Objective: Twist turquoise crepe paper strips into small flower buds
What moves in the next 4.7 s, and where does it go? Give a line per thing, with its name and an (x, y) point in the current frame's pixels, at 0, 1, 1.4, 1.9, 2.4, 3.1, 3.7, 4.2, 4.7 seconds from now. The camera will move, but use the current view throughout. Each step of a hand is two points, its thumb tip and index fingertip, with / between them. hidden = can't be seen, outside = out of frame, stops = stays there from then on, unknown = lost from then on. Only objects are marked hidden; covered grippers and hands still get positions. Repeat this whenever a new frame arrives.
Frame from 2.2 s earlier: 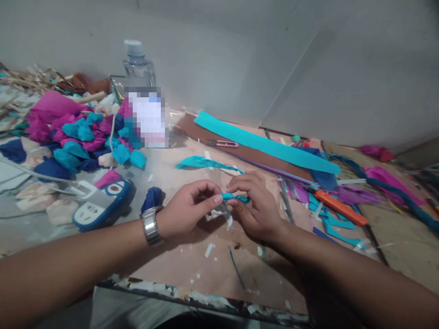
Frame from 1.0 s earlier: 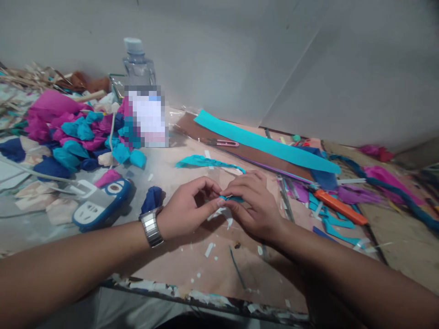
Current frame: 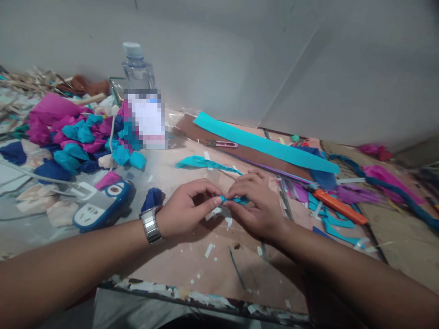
turquoise crepe paper strip: (232, 200) (232, 198) (231, 201) (229, 202) (229, 204) (225, 195) stops
left hand: (224, 199)/(225, 201) (220, 196)/(224, 197) (222, 198)/(225, 204) (222, 198)/(225, 204) (222, 200)/(227, 208) (225, 202)/(217, 199) (223, 192)/(215, 199) (226, 199)/(217, 203) (220, 197)/(215, 189)

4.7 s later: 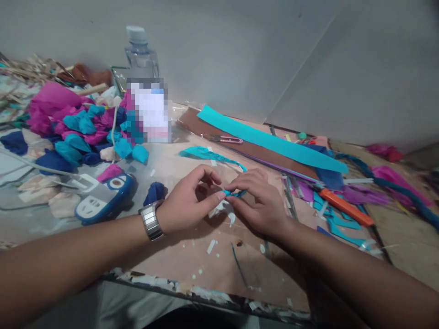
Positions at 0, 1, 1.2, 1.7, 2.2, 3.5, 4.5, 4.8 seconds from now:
turquoise crepe paper strip: (230, 193) (227, 193) (228, 193) (225, 192) (227, 191) (238, 193) stops
left hand: (225, 194)/(220, 185) (227, 193)/(228, 191) (228, 193)/(230, 190) (227, 195)/(227, 189) (228, 194)/(226, 190) (226, 192)/(230, 191) (225, 195)/(227, 196) (224, 194)/(230, 193)

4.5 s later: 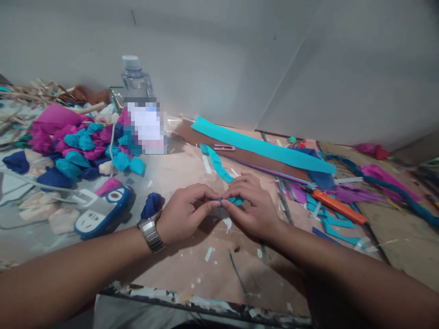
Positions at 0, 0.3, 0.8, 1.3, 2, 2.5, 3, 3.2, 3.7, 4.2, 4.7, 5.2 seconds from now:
turquoise crepe paper strip: (233, 201) (233, 200) (232, 202) (231, 200) (221, 200) (223, 194) (222, 196) (221, 198) (222, 197) (220, 200) stops
left hand: (219, 202)/(220, 203) (218, 201)/(223, 199) (218, 205)/(228, 194) (218, 203)/(223, 200) (219, 209)/(223, 176) (218, 197)/(215, 200) (219, 198)/(215, 200) (218, 198)/(214, 202) (221, 197)/(215, 204) (218, 196)/(214, 204) (218, 197)/(214, 206) (215, 195)/(212, 203)
right hand: (222, 199)/(224, 201) (220, 200)/(223, 199) (218, 205)/(226, 203) (221, 201)/(224, 202) (221, 203)/(215, 198) (223, 197)/(225, 193) (222, 199)/(223, 196) (221, 202)/(223, 198) (223, 200)/(222, 197) (223, 203)/(220, 199) stops

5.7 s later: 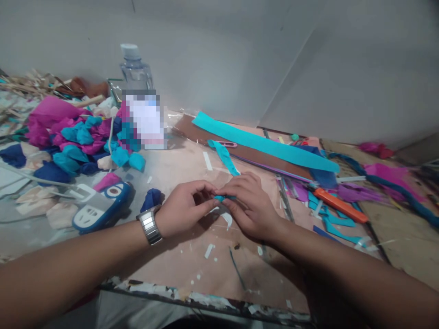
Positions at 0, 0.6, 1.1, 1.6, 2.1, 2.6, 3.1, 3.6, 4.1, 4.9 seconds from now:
left hand: (220, 202)/(221, 198) (222, 205)/(222, 195) (223, 203)/(222, 197) (224, 204)/(224, 199) (223, 200)/(228, 196) (221, 198)/(234, 196) (221, 198)/(231, 202) (218, 192)/(211, 196) (222, 198)/(215, 202) (221, 196)/(216, 203)
right hand: (225, 199)/(216, 194) (226, 200)/(215, 196) (228, 200)/(227, 196) (228, 203)/(228, 203) (225, 200)/(228, 197) (221, 201)/(227, 195) (224, 200)/(217, 192) (225, 197)/(225, 191) (222, 200)/(226, 194) (222, 202)/(224, 195)

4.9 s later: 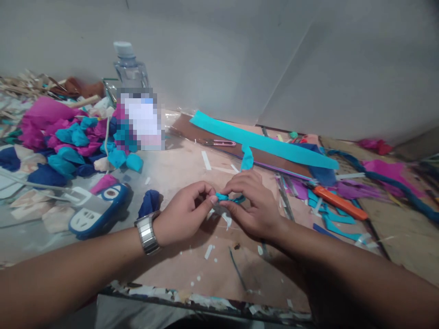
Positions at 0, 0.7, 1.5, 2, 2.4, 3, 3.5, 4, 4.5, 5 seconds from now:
left hand: (220, 197)/(215, 203) (216, 194)/(215, 189) (219, 196)/(220, 192) (223, 202)/(220, 196) (219, 198)/(220, 193) (221, 203)/(225, 197) (218, 198)/(223, 197) (218, 201)/(227, 180) (219, 197)/(222, 193) (221, 197)/(224, 194)

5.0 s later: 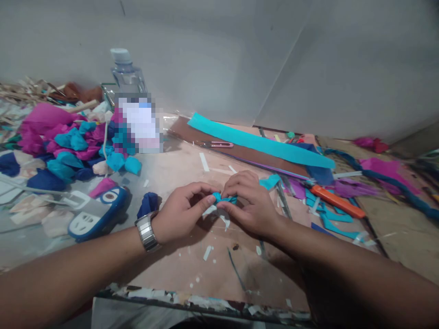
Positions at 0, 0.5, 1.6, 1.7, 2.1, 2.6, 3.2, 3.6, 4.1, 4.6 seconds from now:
left hand: (218, 198)/(222, 195) (216, 195)/(223, 196) (216, 199)/(229, 192) (219, 203)/(231, 196) (216, 195)/(228, 188) (218, 198)/(228, 203) (220, 195)/(211, 198) (220, 196)/(213, 203) (218, 194)/(209, 203) (218, 196)/(210, 195)
right hand: (218, 204)/(223, 200) (219, 199)/(223, 199) (218, 200)/(222, 198) (217, 201)/(222, 198) (221, 198)/(222, 195) (222, 199)/(213, 189) (225, 196)/(215, 188) (225, 199)/(215, 191) (226, 196)/(217, 188) (224, 197)/(213, 189)

